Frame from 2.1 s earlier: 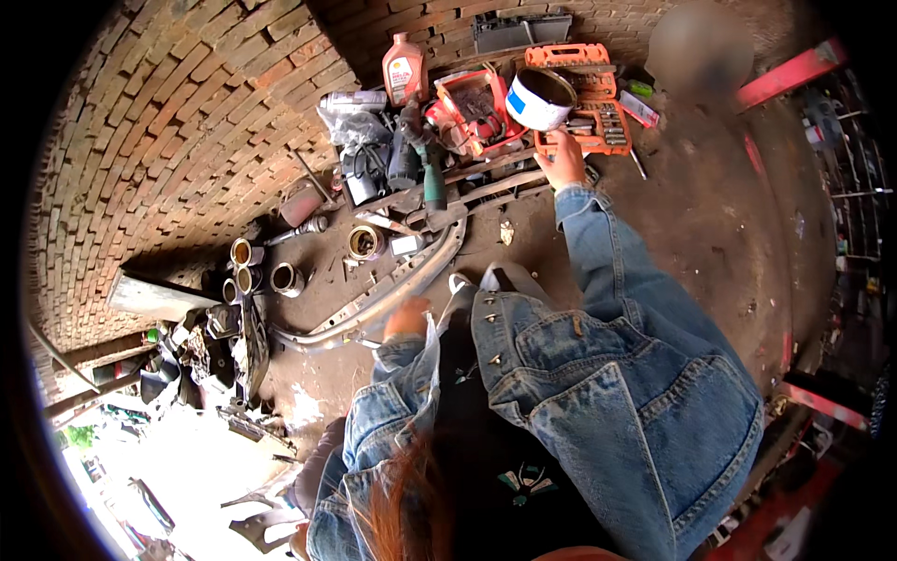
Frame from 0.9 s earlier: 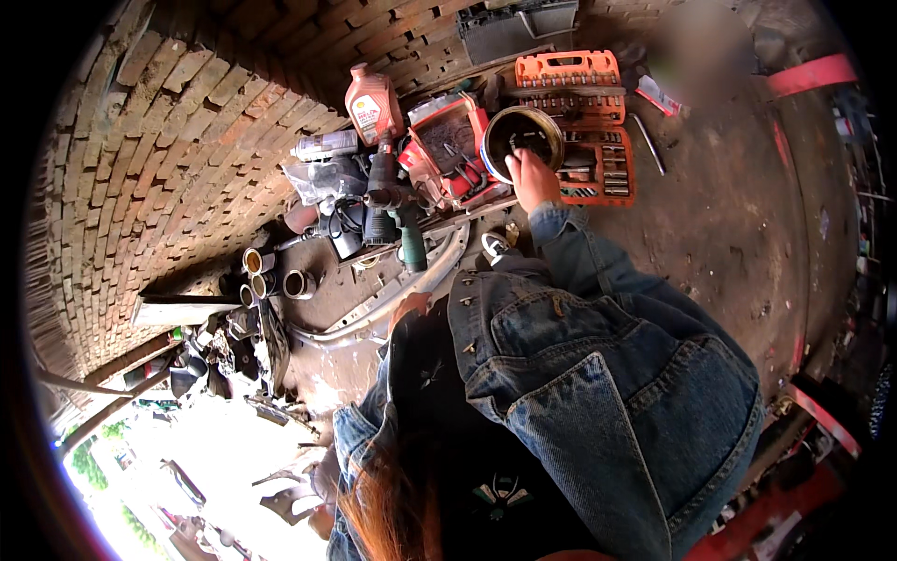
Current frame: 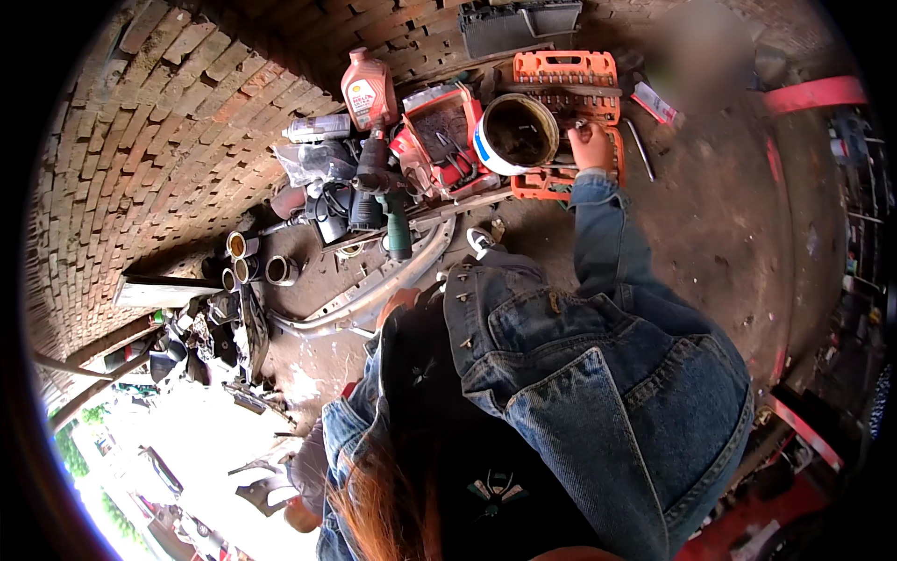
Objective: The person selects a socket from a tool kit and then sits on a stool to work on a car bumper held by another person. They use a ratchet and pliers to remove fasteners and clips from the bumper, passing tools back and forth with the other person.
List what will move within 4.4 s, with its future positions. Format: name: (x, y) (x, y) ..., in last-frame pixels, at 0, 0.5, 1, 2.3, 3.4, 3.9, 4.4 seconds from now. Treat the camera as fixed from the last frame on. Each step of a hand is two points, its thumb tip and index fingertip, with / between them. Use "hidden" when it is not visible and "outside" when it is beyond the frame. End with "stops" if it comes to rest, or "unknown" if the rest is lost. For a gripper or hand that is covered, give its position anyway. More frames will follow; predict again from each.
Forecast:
white tub with blue label: (514, 135) (514, 135) (514, 135) (514, 135) (514, 135) (489, 144) (433, 146)
left hand: (421, 299)/(418, 292) (421, 297)/(421, 283) (421, 307)/(415, 295) (424, 308)/(422, 296) (421, 310)/(420, 301) (419, 299)/(418, 291) (439, 269)/(437, 248)
right hand: (569, 129)/(578, 131) (527, 120)/(528, 124) (523, 119)/(526, 131) (528, 100)/(524, 104) (570, 143)/(577, 143) (515, 165)/(519, 165) (474, 151)/(481, 152)

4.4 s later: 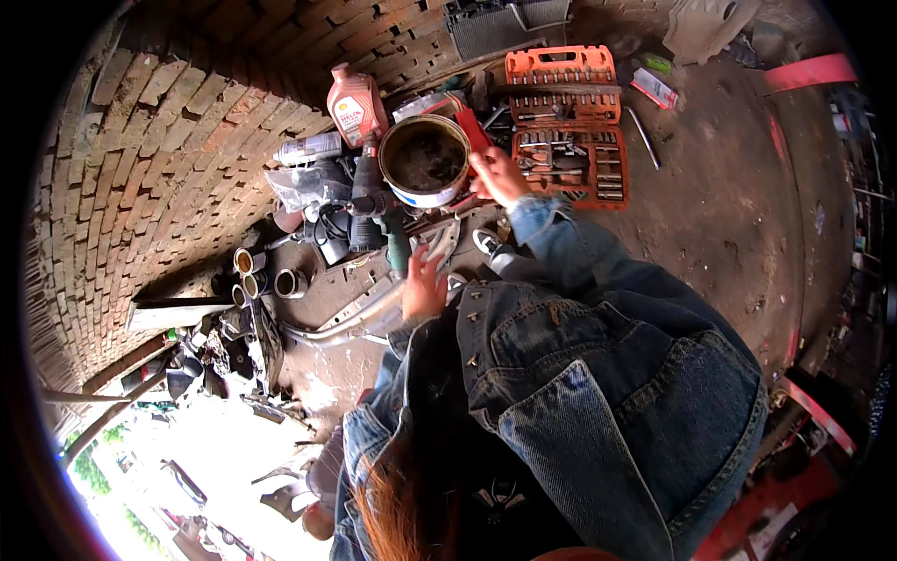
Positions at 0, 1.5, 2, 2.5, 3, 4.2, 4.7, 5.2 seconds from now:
metal T-handle socket wrench: hidden (468, 266) (437, 275) (440, 317) (462, 449) outside outside outside
ratchet with black handle: hidden hidden hidden (477, 146) (428, 433) outside outside outside
left hand: (443, 281)/(439, 260) (447, 260)/(463, 256) (412, 283)/(428, 256) (447, 309)/(440, 296) (463, 440)/(458, 435) outside/(443, 560) outside outside
right hand: (467, 160)/(475, 160) (563, 172)/(560, 148) (558, 149)/(562, 137) (466, 156)/(489, 171) (407, 432)/(426, 431) outside/(438, 560) outside outside

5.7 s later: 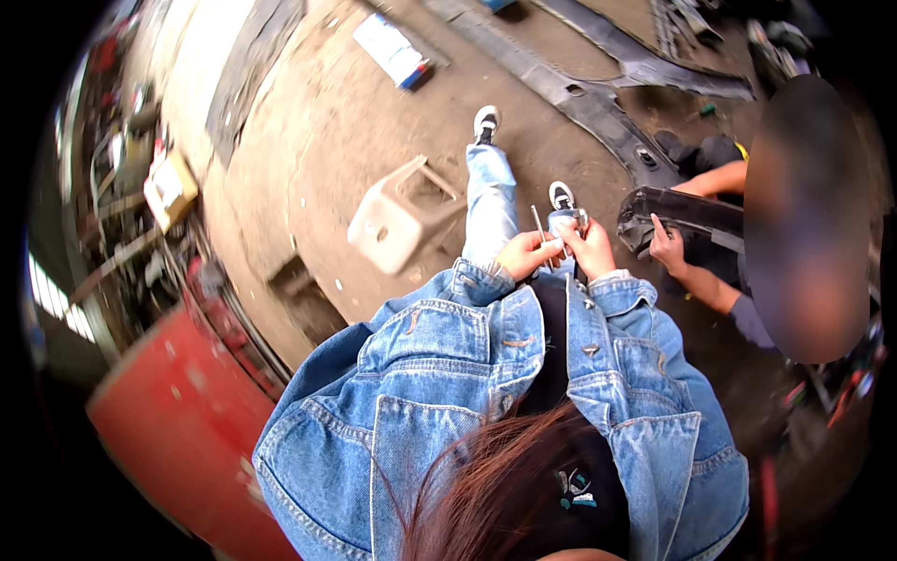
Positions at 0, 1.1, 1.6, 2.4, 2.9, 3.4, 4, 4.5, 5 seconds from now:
metal T-handle socket wrench: (542, 234) hidden hidden hidden hidden hidden (590, 225) (592, 206) (591, 216)
ratchet with black handle: (580, 223) (431, 215) hidden hidden hidden hidden (591, 243) (597, 239) hidden
beige plastic stool: (402, 216) (429, 213) (417, 224) (511, 214) (523, 207) (527, 210) (557, 219) stops
left hand: (559, 244)/(562, 253) (455, 169)/(454, 171) (451, 164)/(446, 166) (523, 142)/(516, 142) (552, 142)/(547, 144) (526, 216)/(519, 205) (589, 226)/(586, 227) (594, 203)/(593, 218) (592, 211)/(586, 220)
right hand: (559, 226)/(567, 232) (425, 206)/(420, 220) (417, 221)/(418, 242) (527, 230)/(522, 245) (544, 213)/(537, 217) (542, 222)/(536, 222) (587, 243)/(587, 244) (594, 243)/(598, 242) (652, 269)/(665, 273)

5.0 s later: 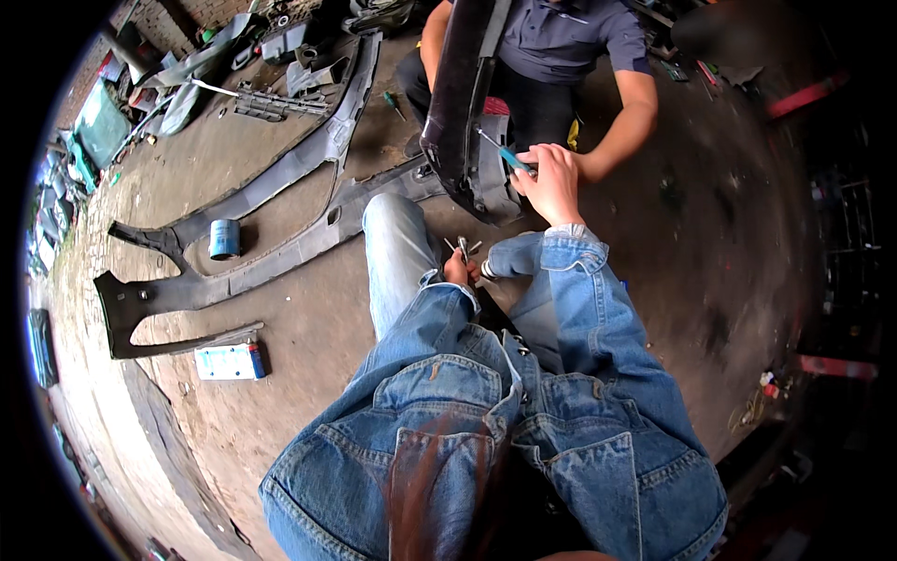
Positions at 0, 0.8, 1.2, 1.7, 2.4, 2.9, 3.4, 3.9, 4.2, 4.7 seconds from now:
metal T-handle socket wrench: (462, 250) (466, 252) (465, 249) (454, 238) (401, 149) (422, 183) (451, 229) hidden hidden hidden
left hand: (457, 247)/(465, 258) (461, 249)/(469, 257) (461, 247)/(468, 257) (458, 235)/(477, 242) (423, 140)/(421, 150) (429, 191)/(440, 199) (456, 231)/(451, 245) (458, 285)/(456, 292) (496, 239)/(492, 246) (605, 200)/(596, 204)
right hand: (524, 171)/(531, 151) (510, 181)/(518, 163) (516, 181)/(523, 176) (494, 205)/(506, 182) (492, 269)/(492, 267) (482, 273)/(484, 273) (468, 277)/(474, 265) (460, 285)/(464, 280) (479, 276)/(482, 276) (588, 228)/(585, 231)

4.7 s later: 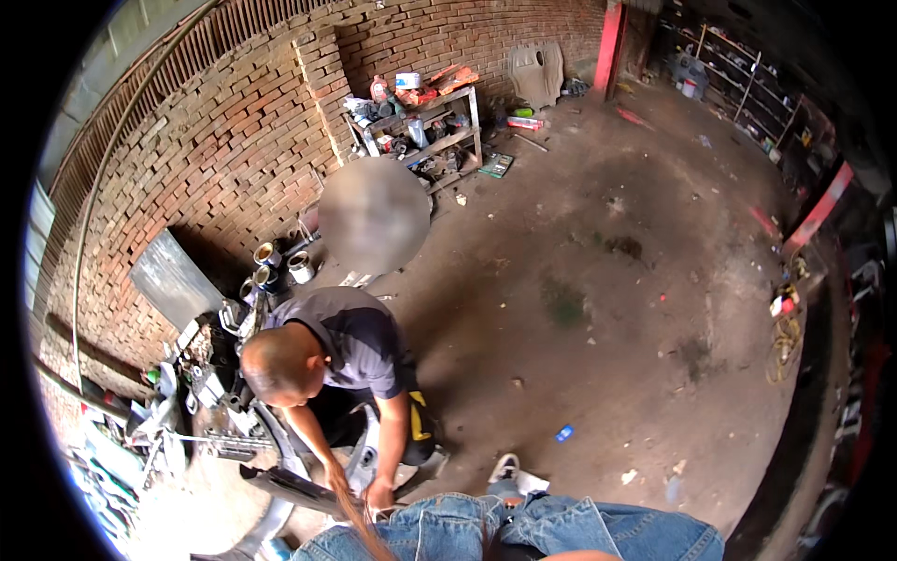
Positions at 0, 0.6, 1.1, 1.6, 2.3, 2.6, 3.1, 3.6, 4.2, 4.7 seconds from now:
metal T-handle socket wrench: hidden hidden hidden (465, 309) (440, 290) hidden hidden hidden hidden (581, 447)
green-handled pliers: hidden hidden (394, 264) (394, 264) (394, 264) (394, 264) (393, 263) (405, 249) (432, 364) (367, 456)
left hand: (473, 451)/(472, 453) (504, 404)/(497, 404) (481, 367)/(474, 372) (479, 322)/(474, 327) (456, 297)/(460, 310) (451, 284)/(452, 289) (440, 262)/(441, 269) (453, 254)/(463, 261) (519, 329)/(524, 333) (581, 431)/(584, 424)
right hand: (469, 486)/(472, 484) (569, 432)/(571, 431) (550, 351)/(553, 350) (480, 306)/(481, 305) (421, 268)/(424, 266) (406, 277)/(417, 273) (400, 262)/(407, 263) (414, 236)/(421, 227) (434, 346)/(443, 334) (381, 442)/(391, 430)

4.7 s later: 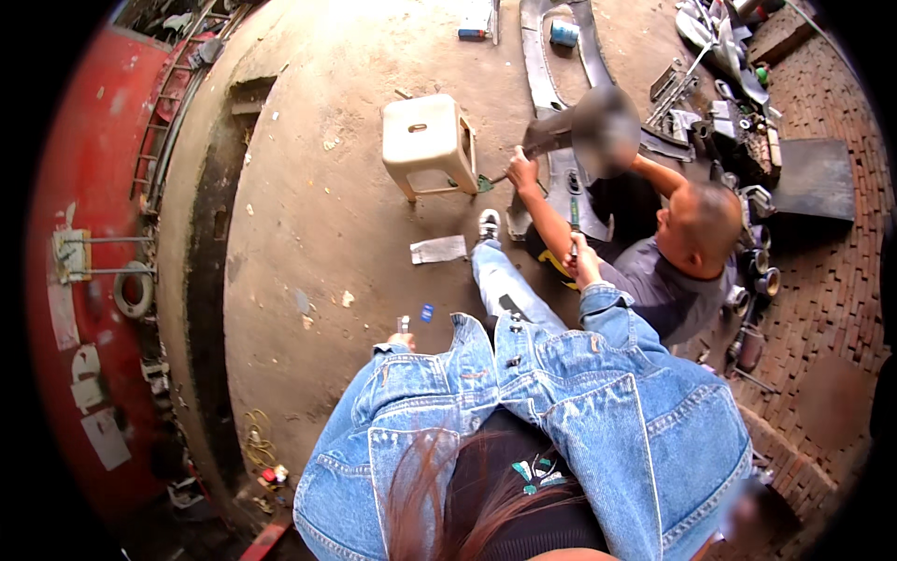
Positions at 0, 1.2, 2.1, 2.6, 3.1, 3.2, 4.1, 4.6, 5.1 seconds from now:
metal T-handle socket wrench: (404, 325) (503, 108) (533, 149) (518, 143) (518, 143) (518, 143) (518, 143) hidden hidden
green-handled pliers: (573, 208) (589, 170) (589, 170) hidden hidden hidden hidden hidden hidden
teal-handled socket driver: (530, 189) (530, 189) (530, 189) (509, 166) (486, 142) (491, 139) (501, 156) (507, 160) (508, 156)
left hand: (412, 335)/(413, 341) (491, 115)/(483, 114) (519, 158)/(521, 158) (511, 169)/(516, 175) (502, 154)/(493, 162) (497, 153)/(493, 157) (506, 168)/(499, 173) (553, 145)/(569, 133) (559, 151)/(572, 149)
right hand: (573, 233)/(572, 250) (554, 190)/(539, 189) (510, 185)/(508, 192) (504, 175)/(499, 180) (460, 140)/(464, 149) (471, 139)/(473, 145) (494, 173)/(492, 162) (499, 176)/(503, 163) (497, 156)/(500, 169)

